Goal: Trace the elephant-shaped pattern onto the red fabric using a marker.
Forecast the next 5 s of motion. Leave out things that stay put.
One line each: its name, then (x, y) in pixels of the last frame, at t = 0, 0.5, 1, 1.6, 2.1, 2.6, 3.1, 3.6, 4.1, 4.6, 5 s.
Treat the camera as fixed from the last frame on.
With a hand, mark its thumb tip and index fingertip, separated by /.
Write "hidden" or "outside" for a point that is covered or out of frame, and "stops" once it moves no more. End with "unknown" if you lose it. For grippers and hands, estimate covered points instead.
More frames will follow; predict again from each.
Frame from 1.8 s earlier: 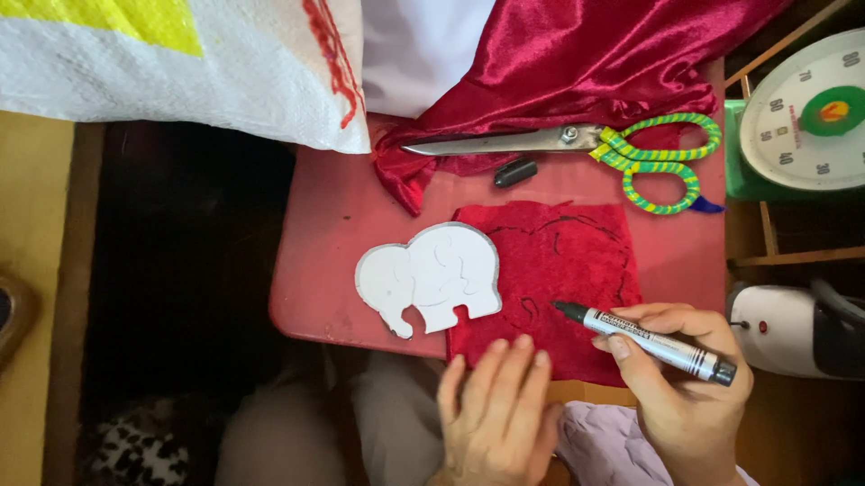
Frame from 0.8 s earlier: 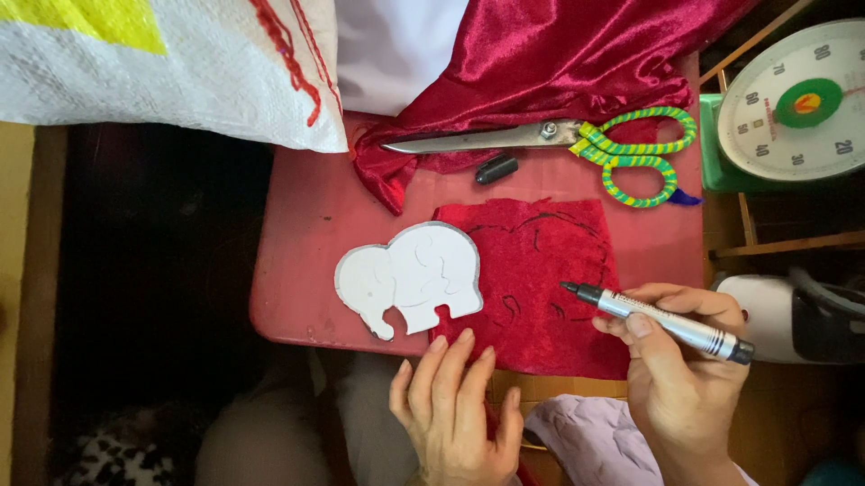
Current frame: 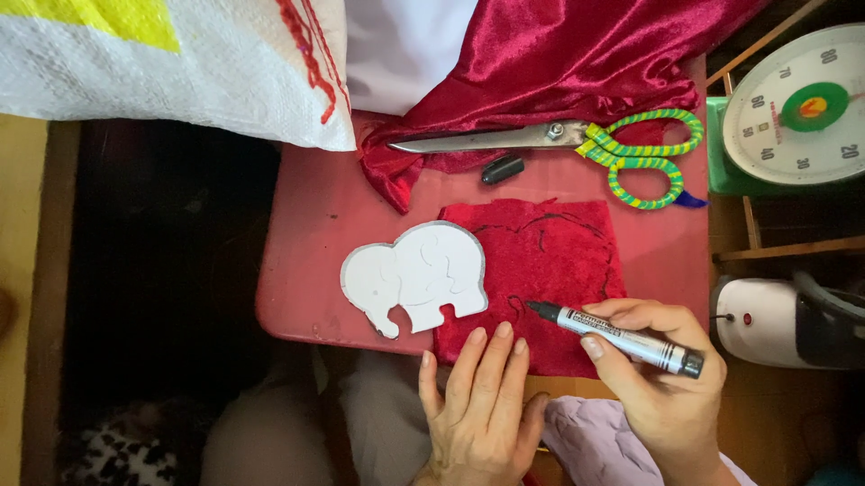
black and silver marker: (615, 337) (613, 336) (614, 338) (611, 332) (603, 334) (610, 337) (629, 336) (628, 337) (631, 338) (640, 335) (632, 332)
left hand: (545, 395)/(523, 345) (569, 392)/(525, 324) (564, 389)/(524, 327) (560, 386)/(523, 325) (558, 383)/(525, 327) (568, 375)/(521, 314) (568, 372)/(521, 315) (566, 374)/(520, 313) (563, 371)/(521, 314) (565, 376)/(524, 317) (593, 384)/(553, 316)
right hand: (588, 342)/(618, 326) (583, 341)/(613, 326) (588, 340)/(618, 325) (585, 338)/(614, 321) (577, 339)/(605, 321) (584, 339)/(613, 327) (598, 335)/(632, 326) stops

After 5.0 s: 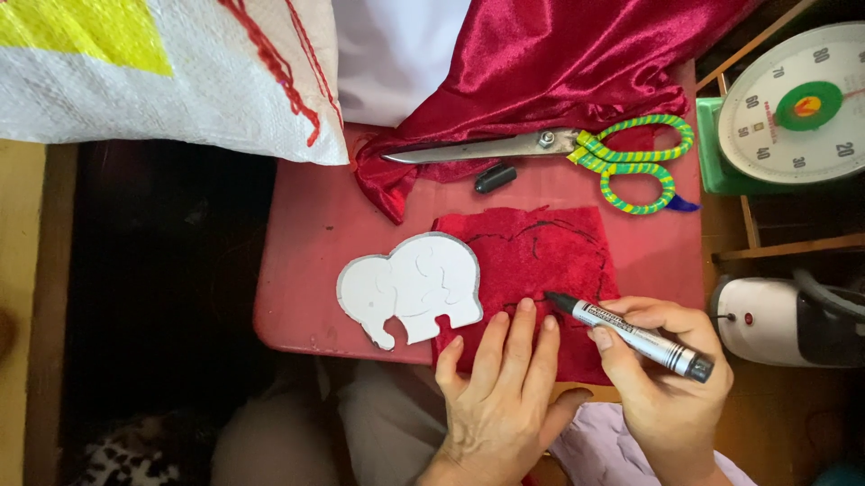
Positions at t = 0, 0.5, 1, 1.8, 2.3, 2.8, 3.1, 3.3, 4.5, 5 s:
black and silver marker: (630, 332) (617, 328) (615, 322) (617, 317) (621, 317) (630, 315) (638, 315) (645, 317) (656, 326) (662, 328)
left hand: (592, 385)/(550, 318) (597, 387)/(561, 325) (593, 386)/(562, 326) (540, 282)/(551, 271) (534, 297)/(554, 266) (533, 298)/(557, 261) (533, 300)/(556, 261) (532, 301)/(555, 261) (577, 259)/(575, 244) (580, 260)/(576, 245)
right hand: (600, 332)/(633, 324) (591, 333)/(619, 320) (591, 328)/(619, 314) (591, 322)/(618, 310) (595, 322)/(622, 309) (606, 318)/(634, 309) (615, 316)/(642, 307) (620, 314)/(649, 306) (631, 320)/(663, 315) (637, 324)/(672, 316)

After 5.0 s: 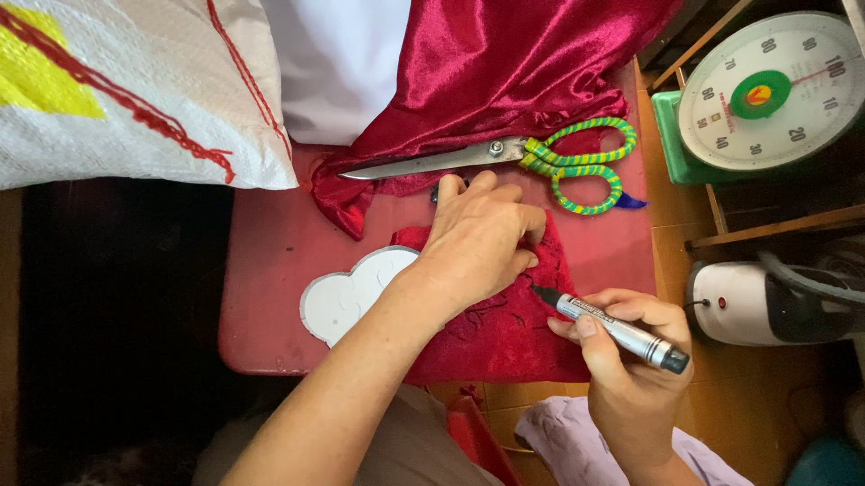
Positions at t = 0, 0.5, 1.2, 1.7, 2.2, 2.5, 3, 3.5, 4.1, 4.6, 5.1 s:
left hand: (535, 263)/(530, 249) (534, 267)/(530, 248) (491, 257)/(516, 249) (530, 361)/(531, 342) (522, 374)/(530, 341) (522, 369)/(529, 334) (531, 358)/(527, 322) (503, 319)/(514, 266) (511, 319)/(519, 274) stops

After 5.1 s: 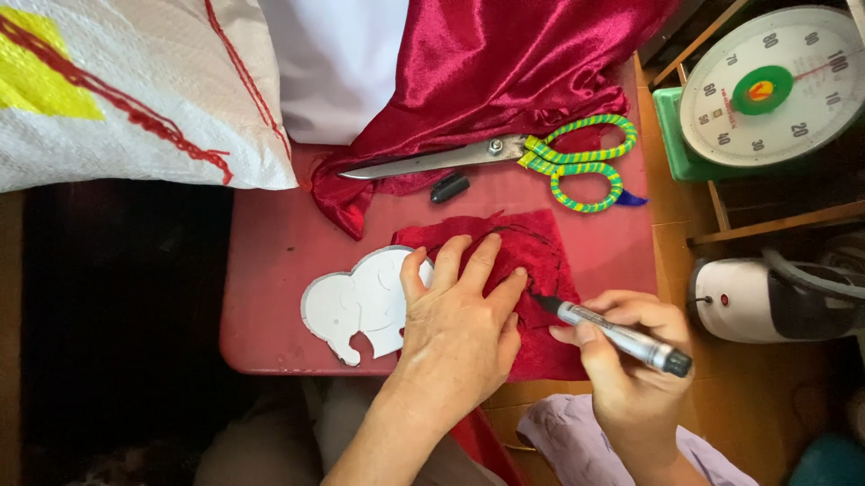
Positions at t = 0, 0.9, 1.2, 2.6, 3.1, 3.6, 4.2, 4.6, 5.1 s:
black and silver marker: (611, 332) (628, 335) (623, 332) (640, 333) (647, 333) (632, 331) (655, 334) (648, 331) (644, 332)
left hand: (512, 320)/(520, 274) (546, 379)/(547, 334) (548, 366)/(539, 322) (552, 367)/(541, 322) (554, 369)/(542, 320) (561, 374)/(551, 330) (553, 414)/(546, 370) (531, 420)/(533, 382) (522, 417)/(531, 378)
right hand: (587, 329)/(620, 317) (601, 328)/(631, 325) (595, 328)/(627, 323) (614, 324)/(643, 326) (623, 324)/(657, 323) (603, 325)/(631, 321) (627, 326)/(663, 325) (624, 323)/(659, 320) (621, 325)/(657, 320)

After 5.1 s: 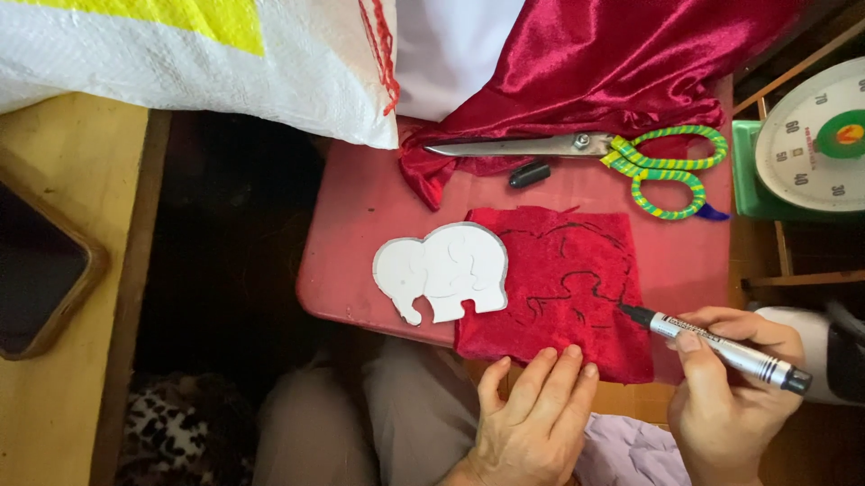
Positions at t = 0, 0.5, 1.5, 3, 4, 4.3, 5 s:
black and silver marker: (712, 346) (715, 347) (727, 336) (685, 295) (674, 293) stops
left hand: (578, 404)/(591, 369) (581, 401)/(593, 368) (573, 395)/(593, 370) (592, 342)/(603, 322) (604, 255)/(600, 207) stops
right hand: (687, 336)/(728, 335) (690, 338)/(727, 336) (701, 327)/(744, 324) (658, 288)/(696, 283) (648, 288)/(681, 282) stops

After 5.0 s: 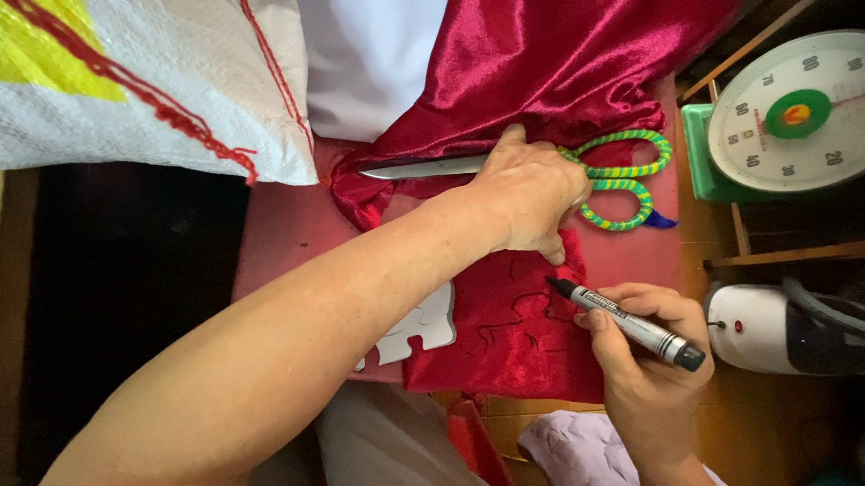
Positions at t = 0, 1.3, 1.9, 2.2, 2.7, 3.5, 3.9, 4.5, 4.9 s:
black and silver marker: (626, 320) (637, 329) (655, 325) (652, 322) (647, 317) (652, 317) (660, 320) (654, 312) (597, 314)
white elephant template: (408, 320) (408, 320) (408, 320) (408, 320) (408, 320) (359, 273) (315, 287) (310, 293) (310, 293)
left hand: (557, 272)/(553, 224) (557, 270)/(550, 229) (487, 234)/(489, 241) (432, 416)/(442, 409) (407, 409)/(402, 384) (373, 355)/(333, 322) (330, 356)/(291, 334) (416, 420)/(409, 384) (483, 402)/(467, 356)
right hand: (597, 314)/(628, 311) (611, 321)/(648, 316) (638, 316)/(670, 308) (629, 317)/(662, 307) (634, 310)/(668, 302) (636, 309)/(662, 299) (642, 311)/(673, 304) (633, 303)/(668, 300) (575, 316)/(606, 299)

